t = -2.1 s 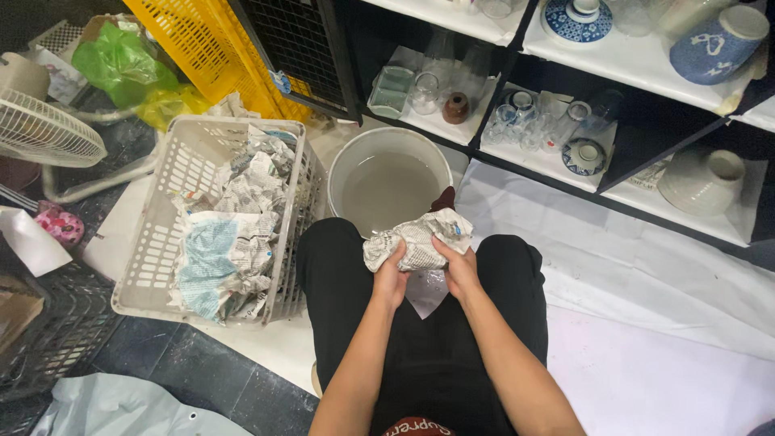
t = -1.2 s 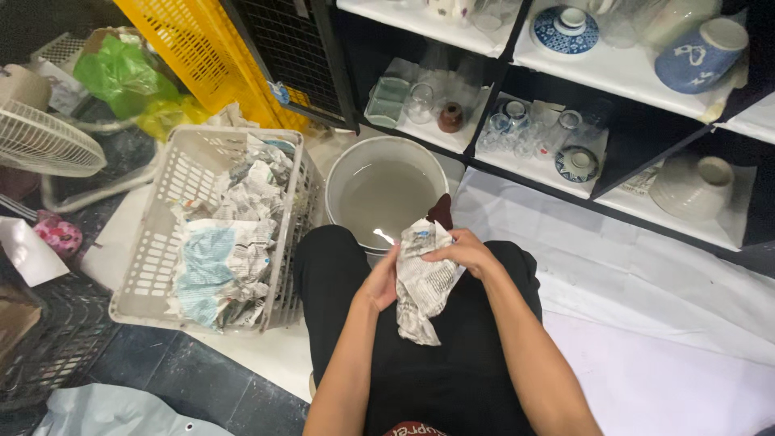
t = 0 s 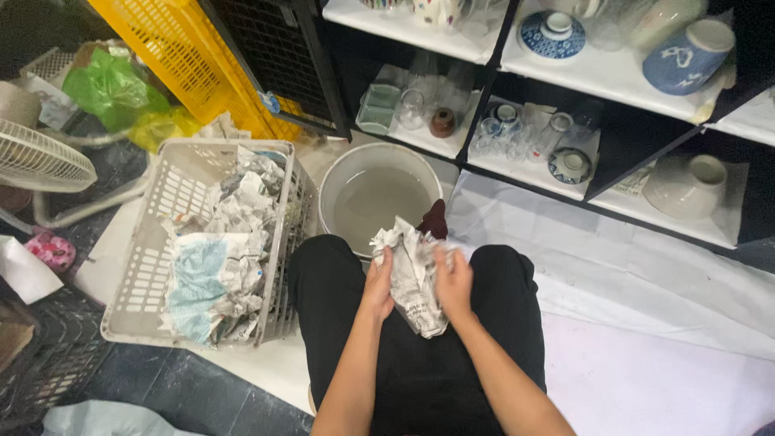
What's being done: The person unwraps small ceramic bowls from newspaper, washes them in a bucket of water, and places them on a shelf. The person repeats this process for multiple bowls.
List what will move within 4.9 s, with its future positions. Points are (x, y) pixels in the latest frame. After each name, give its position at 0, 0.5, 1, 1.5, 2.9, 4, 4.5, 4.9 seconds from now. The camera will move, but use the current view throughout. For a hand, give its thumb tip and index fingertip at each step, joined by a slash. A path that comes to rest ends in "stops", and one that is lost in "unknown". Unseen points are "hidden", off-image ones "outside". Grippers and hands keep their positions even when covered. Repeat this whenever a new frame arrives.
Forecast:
crumpled newspaper sheet: (414, 276) (418, 280) (413, 282) (414, 278) (404, 256) (418, 273) (412, 288) (418, 290)
small cream ceramic bowl: hidden hidden hidden hidden (438, 248) (416, 262) (412, 261) (418, 255)
left hand: (387, 251)/(395, 244) (395, 257)/(393, 244) (398, 255)/(394, 244) (402, 257)/(391, 245) (361, 250)/(367, 246) (416, 272)/(409, 248) (405, 270)/(398, 251) (405, 267)/(401, 248)
right hand: (439, 256)/(442, 266) (443, 248)/(436, 253) (412, 259)/(426, 241) (436, 250)/(421, 255) (452, 244)/(446, 241) (439, 249)/(438, 247) (421, 261)/(425, 249) (455, 241)/(465, 236)

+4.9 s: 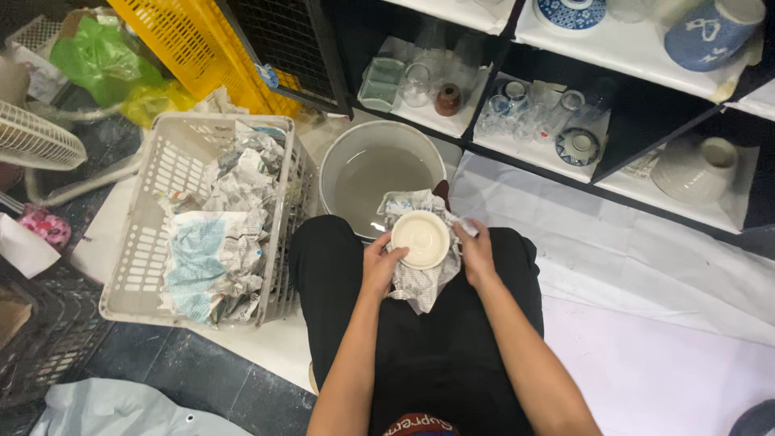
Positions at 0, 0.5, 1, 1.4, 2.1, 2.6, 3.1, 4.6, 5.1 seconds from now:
crumpled newspaper sheet: (420, 274) (388, 239) (213, 230) (228, 218) (217, 219) (207, 234) (203, 244) stops
small cream ceramic bowl: (420, 239) (417, 224) (426, 192) (434, 197) (427, 196) (429, 200) (424, 200) (385, 197) (390, 193)
left hand: (408, 250)/(403, 231) (394, 244)/(382, 220) (171, 258)/(137, 216) (234, 265)/(226, 254) (200, 216)/(173, 208) (274, 238)/(252, 225) (393, 216)/(392, 213) (386, 208)/(375, 192) (384, 197)/(364, 196)
right hand: (459, 225)/(470, 220) (432, 220)/(437, 218) (443, 188)/(446, 192) (447, 195)/(446, 203) (439, 197)/(442, 203) (439, 201)/(445, 207) (434, 202)/(439, 193) (392, 193)/(394, 185) (396, 186)/(397, 181)

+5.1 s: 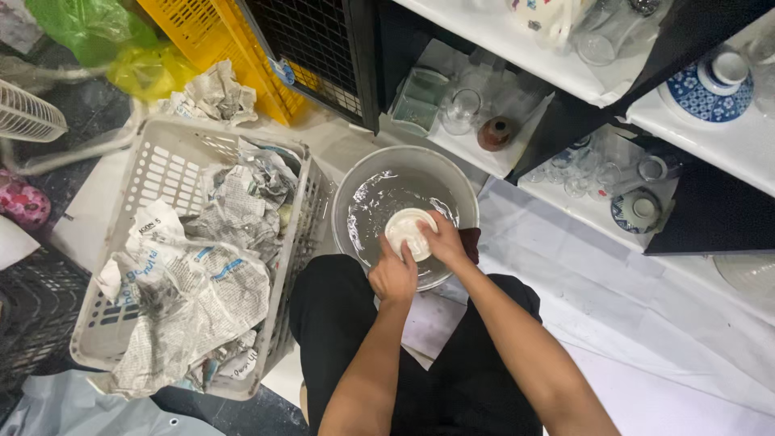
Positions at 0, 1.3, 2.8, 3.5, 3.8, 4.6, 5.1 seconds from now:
small cream ceramic bowl: (411, 234) (410, 241) (411, 241) (411, 239) (412, 242) (413, 244) (409, 249)
left hand: (404, 243)/(380, 235) (394, 243)/(386, 246) (393, 243)/(385, 236) (404, 243)/(381, 231) (396, 243)/(385, 236) (398, 235)/(397, 221) (402, 235)/(391, 239)
right hand: (418, 223)/(420, 215) (419, 231)/(421, 218) (409, 249)/(416, 224) (414, 235)/(415, 222) (423, 234)/(424, 222) (428, 234)/(427, 217) (422, 241)/(423, 223)

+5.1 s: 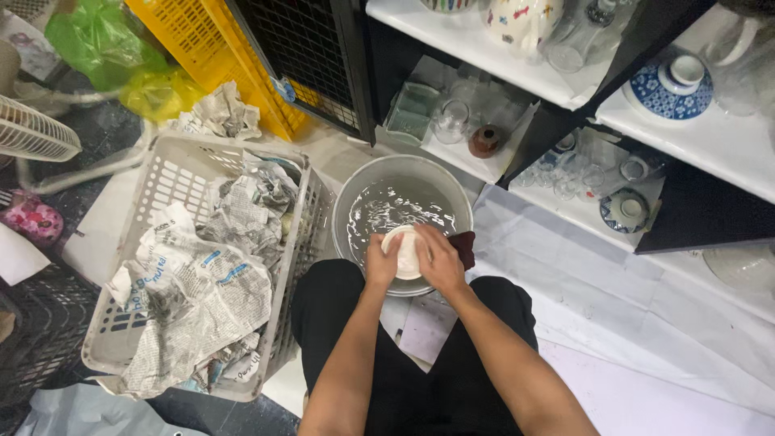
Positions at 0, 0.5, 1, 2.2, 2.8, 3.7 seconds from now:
left hand: (399, 239)/(389, 244) (394, 241)/(392, 231) (412, 257)/(395, 231) (386, 240)/(397, 234) (396, 234)/(406, 234) (417, 250)/(412, 231)
right hand: (418, 241)/(418, 225) (405, 254)/(419, 252) (425, 246)/(423, 225) (404, 266)/(410, 248) (429, 243)/(434, 241) (435, 236)/(436, 223)

